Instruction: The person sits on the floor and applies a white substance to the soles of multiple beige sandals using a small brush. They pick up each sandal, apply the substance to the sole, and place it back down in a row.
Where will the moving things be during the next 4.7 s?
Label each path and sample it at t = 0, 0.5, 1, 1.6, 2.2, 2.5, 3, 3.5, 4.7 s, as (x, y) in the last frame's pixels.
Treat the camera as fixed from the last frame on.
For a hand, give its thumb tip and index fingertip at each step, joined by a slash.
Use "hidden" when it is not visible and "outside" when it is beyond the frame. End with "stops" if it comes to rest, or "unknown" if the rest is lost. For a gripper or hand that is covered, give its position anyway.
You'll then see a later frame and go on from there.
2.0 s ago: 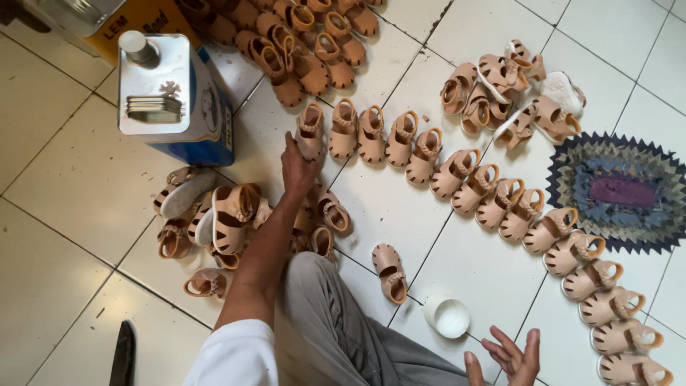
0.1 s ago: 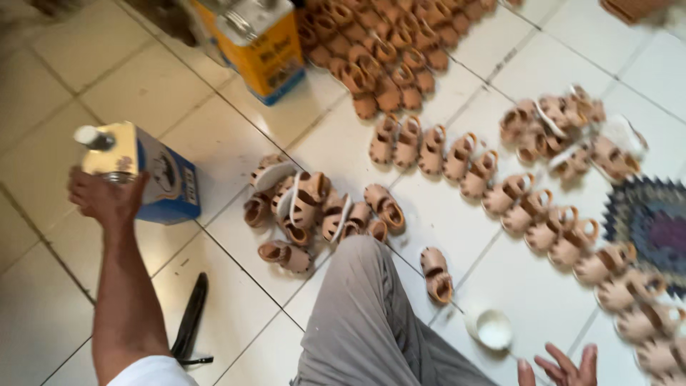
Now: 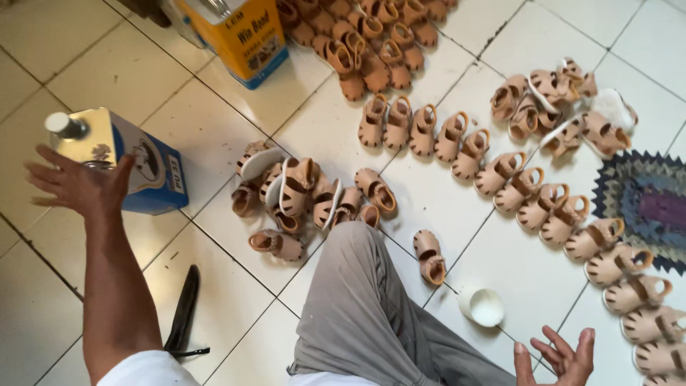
beige sandal with white sole: (547, 91) (547, 91) (547, 91) (547, 91) (557, 75) (553, 97) (534, 247) (550, 277) (528, 310)
left hand: (128, 162)/(40, 148) (326, 172)/(309, 163) (400, 217)/(406, 203) (534, 167)/(536, 152) (660, 92)/(681, 69) (671, 81)/(674, 89) outside outside outside
right hand: (525, 348)/(596, 336) (566, 372)/(651, 369) (460, 276)/(503, 247) (623, 292)/(611, 294) (613, 271)/(622, 277) (604, 270)/(618, 276) outside outside outside

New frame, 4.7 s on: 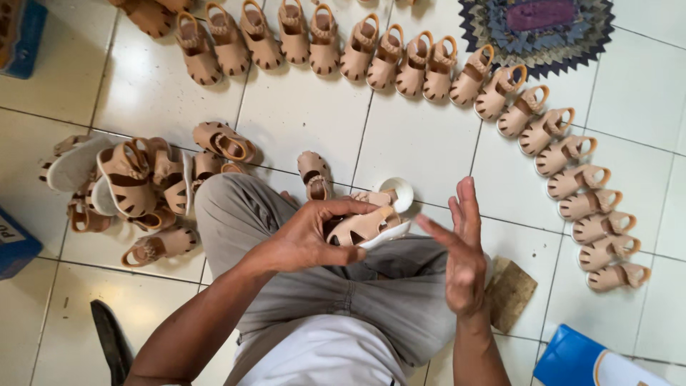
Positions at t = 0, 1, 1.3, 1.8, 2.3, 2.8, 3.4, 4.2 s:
beige sandal with white sole: (368, 223) (386, 266) (387, 273) (383, 276) (364, 274) (372, 233) (356, 230) (354, 195)
left hand: (359, 258)/(379, 214) (355, 313)/(394, 272) (352, 325)/(394, 282) (343, 324)/(387, 282) (327, 332)/(362, 288) (354, 269)/(353, 225) (307, 194)/(330, 201) (333, 171)/(340, 159)
right hand: (473, 278)/(423, 229) (429, 344)/(406, 265) (428, 348)/(403, 266) (470, 377)/(415, 281) (393, 274)/(406, 213) (389, 259)/(410, 207) (369, 284)/(384, 259) (370, 235)/(410, 213)

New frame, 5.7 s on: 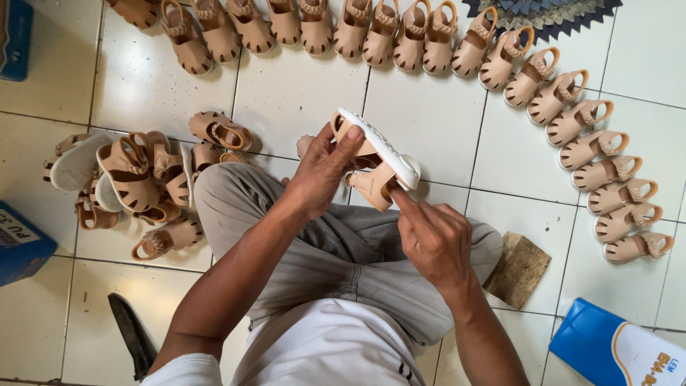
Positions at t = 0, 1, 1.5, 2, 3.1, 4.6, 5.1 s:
beige sandal with white sole: (373, 159) (350, 155) (356, 153) (363, 158) (355, 155) (357, 162) (374, 192)
left hand: (354, 129)/(362, 125) (332, 127)/(345, 123) (335, 126)/(346, 122) (344, 133)/(357, 126) (328, 132)/(344, 120) (334, 143)/(344, 137) (361, 228)/(354, 185)
right hand: (410, 207)/(396, 184) (384, 187)/(402, 170) (385, 194)/(400, 200) (403, 206)/(388, 189) (393, 199)/(403, 181) (380, 220)/(385, 197) (402, 182)/(419, 140)

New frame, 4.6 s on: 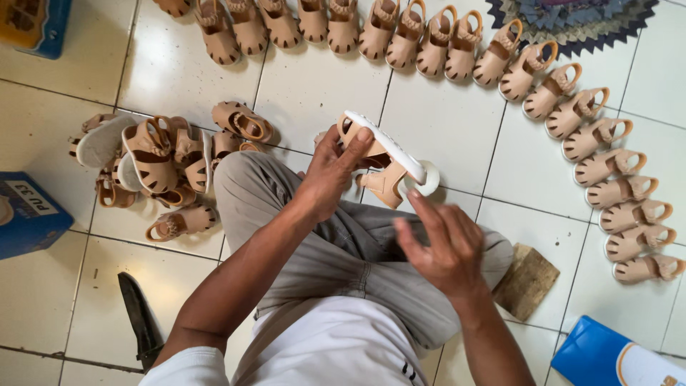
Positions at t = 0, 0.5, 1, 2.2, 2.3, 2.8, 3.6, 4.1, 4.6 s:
beige sandal with white sole: (381, 158) (397, 188) (414, 185) (191, 33) (191, 31) (189, 44) stops
beige sandal with white sole: hidden hidden hidden outside outside outside outside outside (363, 97)
beige sandal with white sole: hidden hidden hidden outside outside outside outside outside (363, 121)
left hand: (365, 135)/(371, 131) (384, 221)/(381, 177) (392, 251)/(407, 219) (197, 52)/(172, 41) (196, 52)/(177, 43) (221, 37)/(203, 24) outside outside (370, 121)/(369, 114)
right hand: (404, 214)/(413, 189) (429, 178)/(449, 138) (437, 167)/(445, 139) (457, 162)/(490, 142) (442, 159)/(474, 138) (438, 147)/(449, 135) (452, 142)/(464, 132) (446, 140)/(460, 127) (422, 150)/(466, 115)

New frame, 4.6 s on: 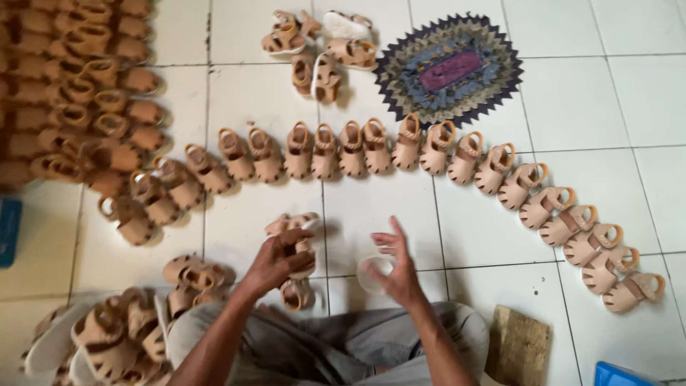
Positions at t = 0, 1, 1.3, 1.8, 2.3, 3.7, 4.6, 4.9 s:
beige sandal with white sole: (292, 238) (371, 363) (357, 355) (315, 370) (318, 358) outside outside outside
left hand: (308, 253)/(308, 243) (366, 356)/(362, 310) outside/(370, 326) outside/(329, 346) (333, 384)/(338, 333) outside outside outside
right hand: (366, 266)/(395, 221) (405, 334)/(472, 281) (394, 304)/(432, 263) (378, 295)/(377, 275) (421, 298)/(411, 275) outside/(375, 382) (390, 383)/(402, 329) outside/(393, 324)

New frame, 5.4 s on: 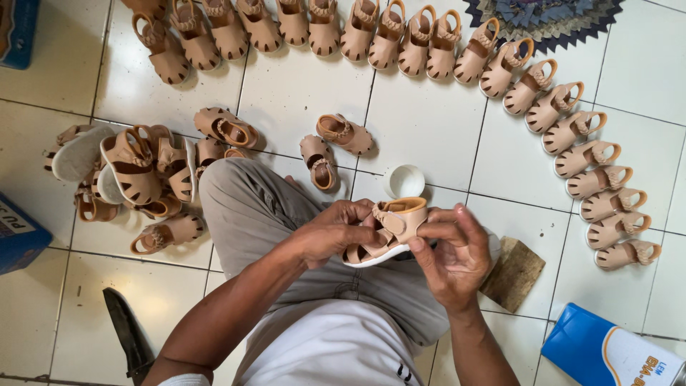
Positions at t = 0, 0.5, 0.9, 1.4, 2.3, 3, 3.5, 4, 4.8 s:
beige sandal with white sole: (386, 233) (382, 237) (378, 240) (374, 197) (338, 155) (354, 152) (357, 166) (361, 167) (352, 161)
left hand: (382, 239)/(359, 238) (377, 242)/(385, 235) (377, 244)/(389, 236) (335, 174)/(336, 161) (320, 111)/(332, 117) (332, 108)/(340, 115) (338, 130)/(342, 125) (345, 131)/(344, 122) (331, 125)/(334, 120)
right hand: (414, 240)/(459, 205) (409, 247)/(448, 219) (420, 235)/(435, 210) (405, 203)/(451, 167) (386, 171)/(398, 156) (411, 216)/(408, 200) (395, 219)/(381, 199) (386, 215)/(382, 201) (423, 209)/(426, 192)

